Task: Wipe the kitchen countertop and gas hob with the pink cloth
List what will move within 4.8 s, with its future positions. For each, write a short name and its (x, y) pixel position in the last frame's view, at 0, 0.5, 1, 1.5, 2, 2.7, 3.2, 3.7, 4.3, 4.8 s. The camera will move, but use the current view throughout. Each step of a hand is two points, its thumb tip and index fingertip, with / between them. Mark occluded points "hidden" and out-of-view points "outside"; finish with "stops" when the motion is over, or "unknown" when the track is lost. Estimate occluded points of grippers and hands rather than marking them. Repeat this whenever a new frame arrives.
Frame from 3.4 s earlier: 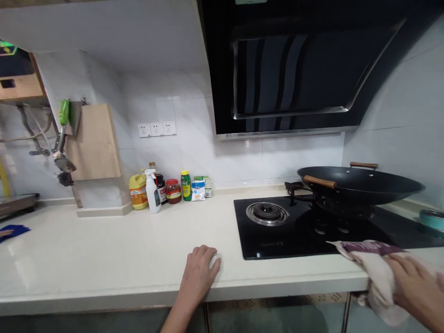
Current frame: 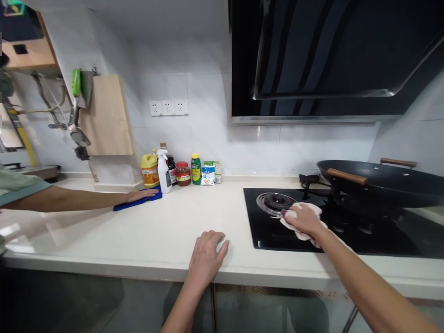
pink cloth with purple band: (297, 234) (272, 228) (288, 241) (336, 252) (249, 257) (365, 264) (310, 260) (281, 260) (318, 262) (304, 259)

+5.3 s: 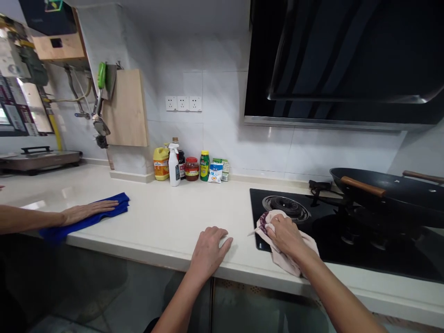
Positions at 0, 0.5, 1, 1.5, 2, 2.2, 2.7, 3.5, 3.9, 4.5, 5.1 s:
pink cloth with purple band: (282, 239) (263, 237) (249, 245) (257, 249) (231, 236) (230, 236) (234, 237) (237, 208) (237, 197) (225, 243) (207, 210)
left hand: (229, 239)/(228, 238) (229, 238)/(228, 237) (230, 239)/(229, 237) (229, 239)/(229, 237) (219, 232)/(223, 226) (218, 230)/(218, 220) (249, 245)/(246, 223) (252, 204)/(246, 199) (250, 192)/(245, 188) (242, 249)/(238, 242) (217, 204)/(214, 202)
right hand: (270, 227)/(272, 226) (244, 226)/(247, 222) (250, 235)/(247, 231) (286, 257)/(283, 250) (243, 244)/(240, 246) (247, 244)/(244, 248) (292, 253)/(292, 242) (259, 209)/(260, 211) (258, 208)/(258, 209) (264, 204)/(263, 212) (256, 211)/(256, 212)

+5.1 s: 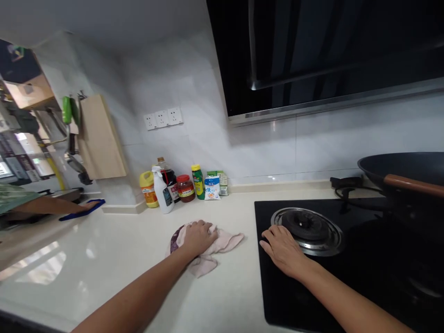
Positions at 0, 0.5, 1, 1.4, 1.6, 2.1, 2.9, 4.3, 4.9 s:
pink cloth with purple band: (203, 244) (235, 213) (236, 241) (233, 287) (239, 283) (244, 227) (203, 230) (229, 251) (239, 220)
left hand: (214, 234)/(212, 231) (244, 205)/(241, 202) (251, 232)/(251, 230) (246, 285)/(254, 279) (251, 270)/(254, 267) (257, 214)/(253, 215) (213, 218)/(210, 218) (242, 233)/(239, 233) (252, 207)/(245, 208)
right hand: (264, 241)/(265, 241) (263, 240)/(264, 237) (265, 235)/(264, 238) (266, 240)/(264, 242) (264, 241)/(264, 241) (266, 237)/(266, 237) (266, 238)/(264, 235) (264, 240)/(264, 236) (264, 230)/(264, 224)

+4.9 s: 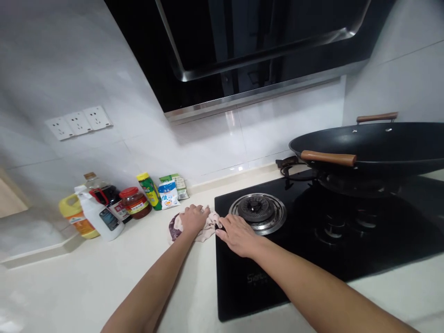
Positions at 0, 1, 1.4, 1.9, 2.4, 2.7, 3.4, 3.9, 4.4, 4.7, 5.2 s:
pink cloth with purple band: (196, 226) (208, 286) (201, 294) (216, 271) (240, 251) (210, 300) (228, 283) (254, 261) (240, 290) (256, 268) (245, 284)
left hand: (208, 208)/(202, 211) (225, 259)/(222, 249) (189, 237)/(193, 229) (195, 239)/(197, 232) (201, 242)/(203, 236) (201, 241)/(203, 236) (203, 243)/(207, 238) (205, 245)/(208, 240) (214, 252)/(216, 244) stops
right hand: (216, 231)/(218, 224) (214, 237)/(212, 239) (203, 286)/(193, 258) (214, 259)/(216, 257) (227, 245)/(221, 231) (210, 319)/(206, 305) (215, 289)/(213, 283) (237, 243)/(235, 235) (224, 288)/(220, 278) (238, 246)/(243, 242) (223, 268)/(223, 260)

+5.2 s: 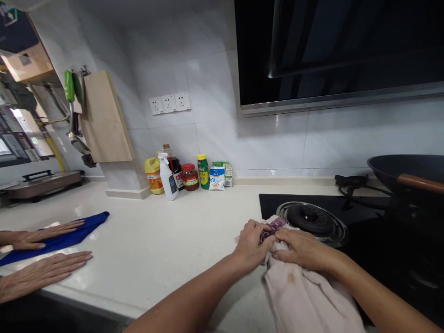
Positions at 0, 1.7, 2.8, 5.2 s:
pink cloth with purple band: (298, 276) (264, 210) (319, 288) (279, 203)
left hand: (273, 239)/(274, 233) (277, 244)/(273, 228) (279, 245)/(277, 236) (293, 279)/(286, 257)
right hand: (277, 253)/(275, 247) (260, 200)/(263, 199) (304, 264)/(291, 248) (286, 202)/(285, 199)

